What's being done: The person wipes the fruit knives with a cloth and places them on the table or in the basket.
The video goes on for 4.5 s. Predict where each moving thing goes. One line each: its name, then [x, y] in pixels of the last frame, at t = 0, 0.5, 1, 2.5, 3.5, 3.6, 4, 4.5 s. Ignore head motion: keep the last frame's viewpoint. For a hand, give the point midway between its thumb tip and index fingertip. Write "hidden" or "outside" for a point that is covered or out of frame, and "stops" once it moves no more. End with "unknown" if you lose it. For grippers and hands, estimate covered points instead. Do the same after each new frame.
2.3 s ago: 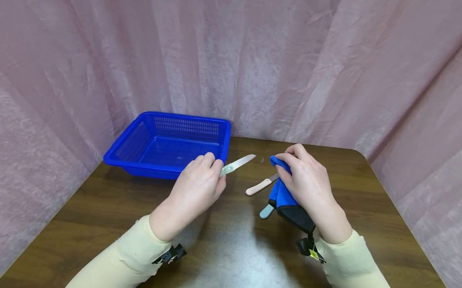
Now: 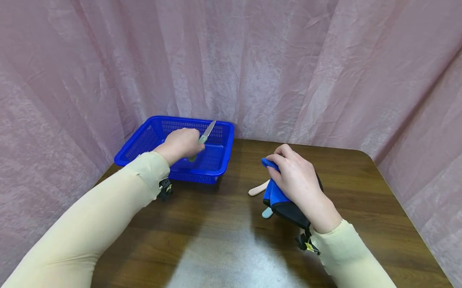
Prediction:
green-handled fruit knife: [203, 139] [206, 143] [206, 146] [212, 160] [212, 157] [210, 162] stops
blue and black cloth: [282, 198] [282, 198] [283, 198] [288, 196] [289, 198] [289, 198] [292, 200] [298, 202]
left hand: [197, 148] [200, 150] [199, 153] [205, 165] [206, 164] [206, 162] [210, 155] [218, 142]
right hand: [265, 163] [266, 162] [266, 162] [273, 162] [275, 164] [275, 164] [278, 165] [283, 167]

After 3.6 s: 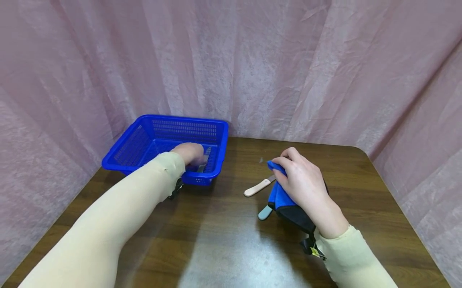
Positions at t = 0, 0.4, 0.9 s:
blue and black cloth: [286, 200] [288, 201] [295, 204]
left hand: [199, 162] [203, 155] [211, 142]

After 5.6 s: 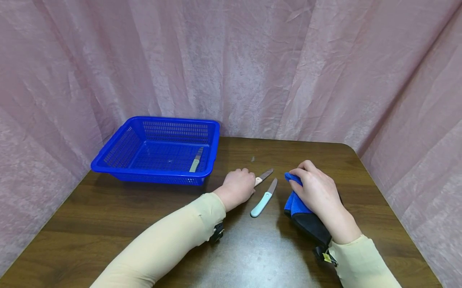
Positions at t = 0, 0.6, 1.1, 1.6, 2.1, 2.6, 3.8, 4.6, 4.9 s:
pale pink-handled fruit knife: [258, 180] [258, 180] [256, 178] [256, 176] [252, 172] [246, 173] [228, 173] stops
blue and black cloth: [302, 207] [302, 207] [301, 207] [299, 206] [296, 203] [289, 202] [279, 202] [274, 201] [270, 200]
left hand: [250, 187] [246, 183] [248, 184] [244, 182] [240, 178] [233, 178] [214, 180] stops
right hand: [288, 176] [288, 176] [288, 176] [285, 174] [283, 171] [276, 168] [263, 166] [257, 165] [253, 165]

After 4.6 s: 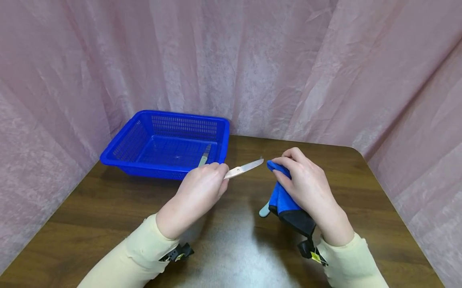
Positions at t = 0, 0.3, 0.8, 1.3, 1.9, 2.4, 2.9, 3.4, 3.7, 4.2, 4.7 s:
blue and black cloth: [287, 202] [283, 201] [278, 201] [275, 204] [271, 206] [272, 206] [276, 203] [281, 199] stops
right hand: [271, 166] [267, 165] [260, 164] [254, 168] [251, 171] [252, 171] [257, 168] [263, 165] [267, 163] stops

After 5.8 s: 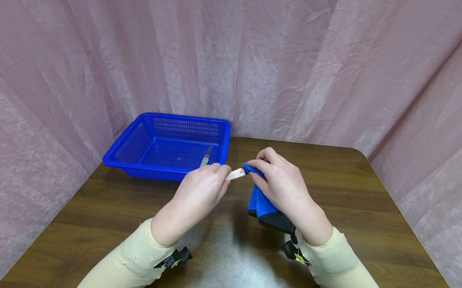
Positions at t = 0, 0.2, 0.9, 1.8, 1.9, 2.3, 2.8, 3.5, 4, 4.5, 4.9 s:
blue and black cloth: [266, 205] [267, 204] [272, 201] [280, 194] [280, 194] [283, 192] [286, 191] [284, 192] stops
left hand: [225, 179] [226, 179] [226, 177] [225, 177] [225, 177] [225, 176] [223, 174] [221, 172] stops
right hand: [247, 169] [247, 168] [254, 165] [264, 159] [265, 159] [269, 158] [271, 156] [270, 156] stops

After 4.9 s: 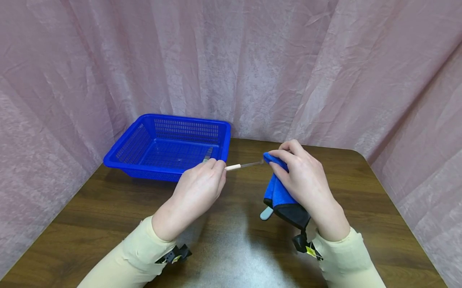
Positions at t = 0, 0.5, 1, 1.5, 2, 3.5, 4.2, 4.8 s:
blue and black cloth: [282, 195] [281, 196] [280, 197] [281, 197] [280, 198] [271, 204] stops
left hand: [219, 172] [218, 171] [217, 169] [222, 171] [223, 173] [228, 174] stops

